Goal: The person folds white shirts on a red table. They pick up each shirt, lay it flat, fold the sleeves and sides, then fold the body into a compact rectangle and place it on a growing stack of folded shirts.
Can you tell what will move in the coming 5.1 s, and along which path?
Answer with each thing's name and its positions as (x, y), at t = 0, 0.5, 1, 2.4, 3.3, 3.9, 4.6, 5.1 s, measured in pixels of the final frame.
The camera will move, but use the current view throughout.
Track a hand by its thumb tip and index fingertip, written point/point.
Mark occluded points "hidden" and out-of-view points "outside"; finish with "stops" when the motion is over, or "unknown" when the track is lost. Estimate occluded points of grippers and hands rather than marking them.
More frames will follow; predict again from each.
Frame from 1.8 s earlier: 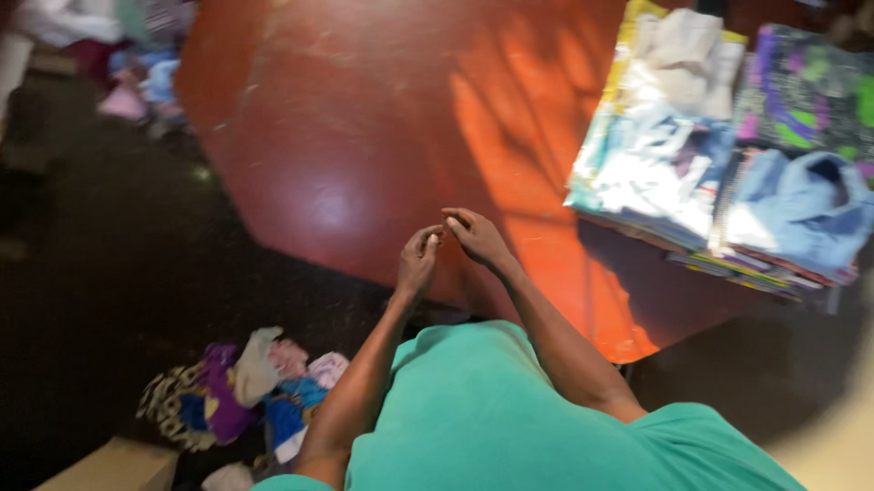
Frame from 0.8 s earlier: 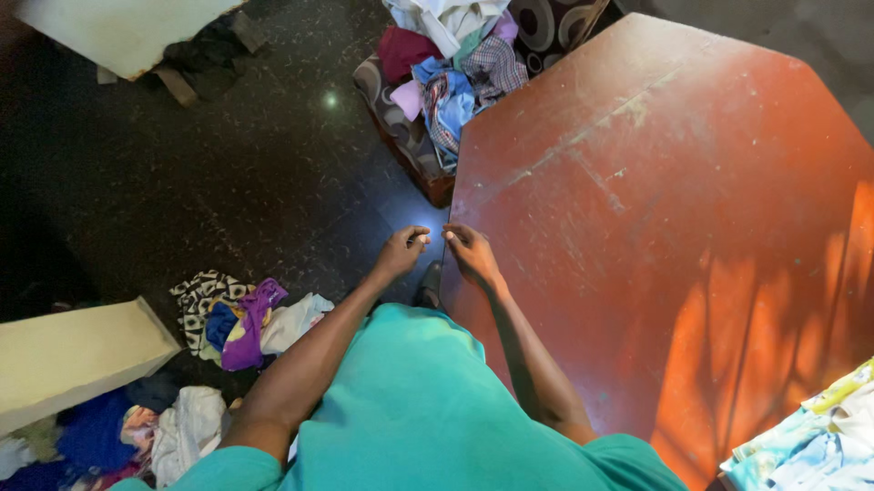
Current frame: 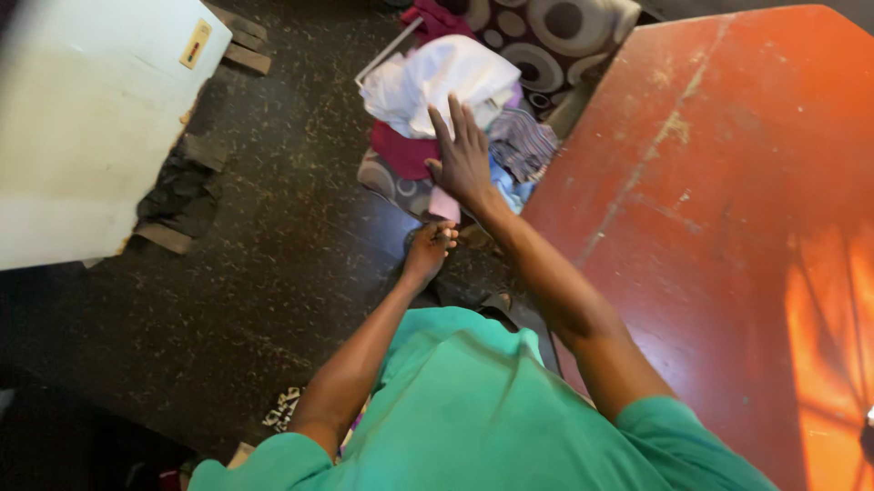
white collared shirt: (453, 76) (492, 96) (516, 112) (565, 105) (665, 182) (666, 189) stops
cream collared shirt: hidden hidden hidden (466, 98) (466, 98) (466, 98) (492, 114) (519, 116)
left hand: (447, 232)/(452, 226) (420, 172)/(402, 148) (477, 132)/(466, 78) (559, 101)/(574, 62) (622, 215)/(624, 171) (576, 198)/(584, 189) (459, 181)/(460, 169) (502, 131)/(513, 96)
right hand: (429, 167)/(434, 110) (517, 94)/(520, 80) (552, 92)/(551, 89) (515, 115)/(578, 76) (665, 171)/(725, 153) (597, 191)/(618, 173) (507, 96)/(533, 85) (537, 105)/(530, 105)

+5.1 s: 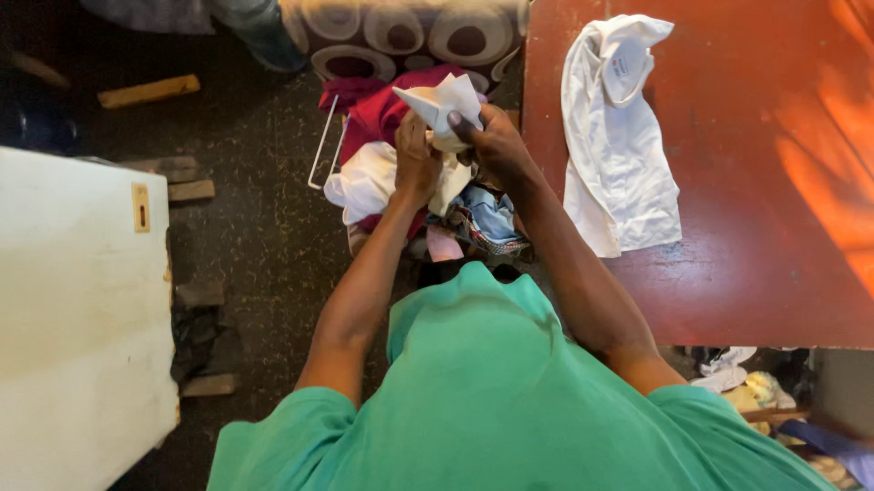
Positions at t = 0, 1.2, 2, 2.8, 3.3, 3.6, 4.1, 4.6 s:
cream collared shirt: (445, 125) (681, 131) (668, 112) (625, 158) stops
off-white long-sleeved shirt: (362, 181) (362, 181) (362, 181) (362, 181) (382, 205) (402, 192) (432, 133) (656, 131)
left hand: (437, 148)/(431, 113) (626, 185)/(626, 140) (576, 198)/(582, 180) (453, 230)/(449, 223) (411, 240)/(367, 232) (398, 190)/(356, 167) (437, 117)/(393, 83) (631, 127)/(621, 106)
right hand: (454, 118)/(448, 119) (750, 126)/(747, 87) (599, 166)/(607, 137) (441, 207)/(438, 181) (396, 183)/(413, 179) (405, 158)/(405, 164) (425, 202)/(439, 140) (659, 178)/(699, 122)

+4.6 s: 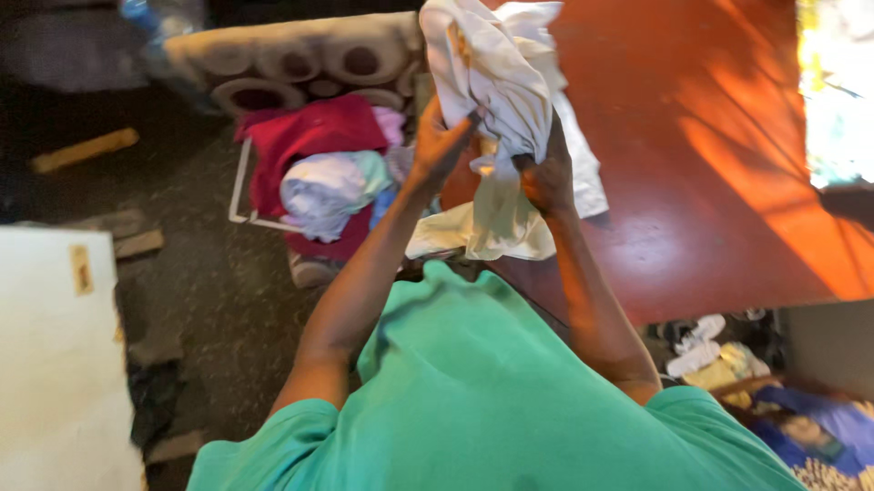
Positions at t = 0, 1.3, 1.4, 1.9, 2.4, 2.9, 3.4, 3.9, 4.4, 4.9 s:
off-white long-sleeved shirt: (498, 109) (547, 191) stops
pale lavender-white shirt: (322, 194) (322, 194) (322, 194) (305, 195) (328, 111) (532, 137) (523, 88) (488, 82) (510, 97) (510, 97)
left hand: (481, 109)/(475, 92) (383, 220)/(383, 215) (370, 232)/(370, 228) (317, 233)/(285, 224) (318, 137)/(308, 108) (537, 178)/(536, 152) (519, 215)/(498, 173) (496, 176)/(488, 151) (395, 225)/(383, 219) (337, 245)/(334, 240)
right hand: (518, 155)/(542, 98) (370, 201)/(364, 174) (347, 198)/(343, 163) (309, 173)/(304, 169) (350, 116)/(357, 54) (557, 142)/(566, 111) (521, 131)/(523, 95) (492, 131)/(484, 100) (413, 193)/(407, 171) (300, 219)/(275, 179)

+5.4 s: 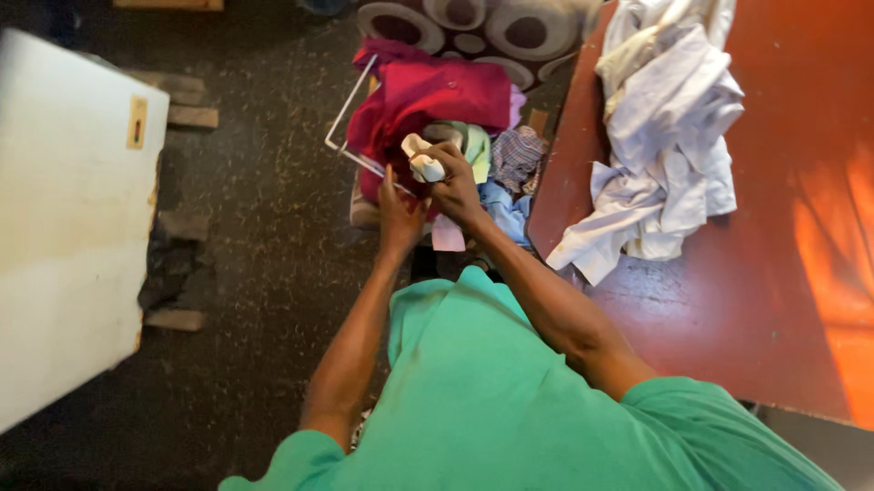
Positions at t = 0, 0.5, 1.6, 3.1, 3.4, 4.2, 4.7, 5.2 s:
white long-sleeved dress shirt: (426, 160) (443, 145) (458, 162) (744, 376) (739, 375) (814, 365) (776, 415) outside
left hand: (427, 198)/(389, 167) (428, 150)/(418, 131) (455, 179)/(439, 151) (686, 364)/(706, 321) (735, 402)/(727, 371) (813, 366)/(827, 349) (762, 390)/(755, 375) outside/(789, 484)
right hand: (432, 180)/(417, 159) (452, 158)/(473, 109) (476, 149)/(485, 124) (783, 426)/(770, 403) (750, 416)/(753, 403) (825, 383)/(872, 391) (855, 421)/(807, 404) outside

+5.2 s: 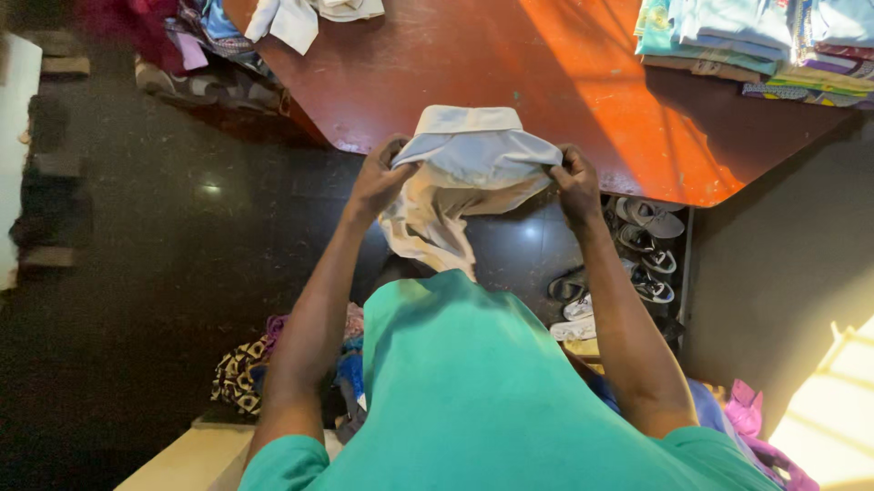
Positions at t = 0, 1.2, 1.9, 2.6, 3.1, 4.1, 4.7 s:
white long-sleeved dress shirt: (464, 175) (444, 114) outside outside outside outside outside
left hand: (417, 161)/(418, 151) (350, 51)/(347, 45) outside outside outside outside outside
right hand: (549, 168)/(546, 157) (547, 91)/(553, 93) outside outside outside outside outside

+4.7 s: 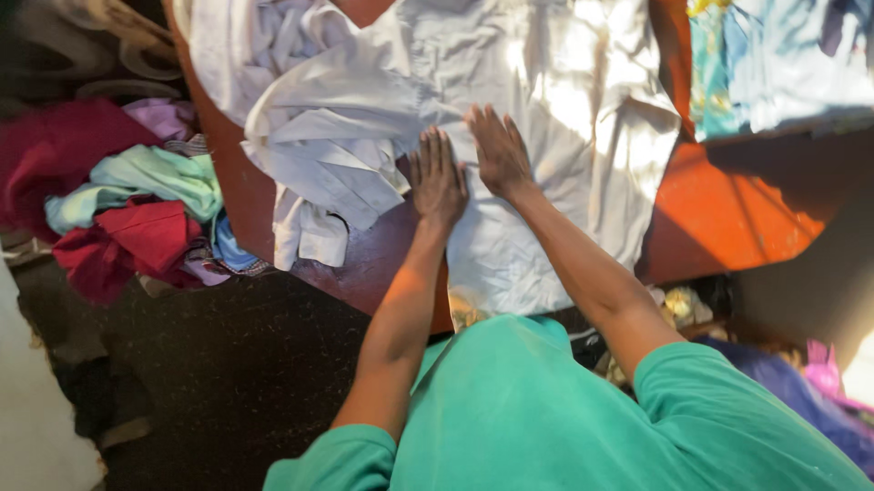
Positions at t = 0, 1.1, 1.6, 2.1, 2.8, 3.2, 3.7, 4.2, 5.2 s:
white long-sleeved dress shirt: (533, 136) (537, 193) (565, 233) (545, 253) (552, 196) (608, 205) (591, 127) (530, 127) (541, 127)
left hand: (462, 162)/(440, 131) (435, 285)/(424, 286) (567, 324)/(569, 316) (569, 342)/(565, 321) (649, 298)/(639, 283) (654, 247)/(631, 218) (694, 62)/(689, 27) (658, 122)/(654, 102) (614, 116)/(616, 102)
right hand: (482, 145)/(472, 116) (636, 223)/(631, 210) (602, 332)/(599, 319) (692, 335)/(671, 322) (702, 235)/(706, 222) (852, 185)/(850, 170) (800, 124)/(805, 110) (676, 103)/(674, 95) (668, 131)/(673, 119)

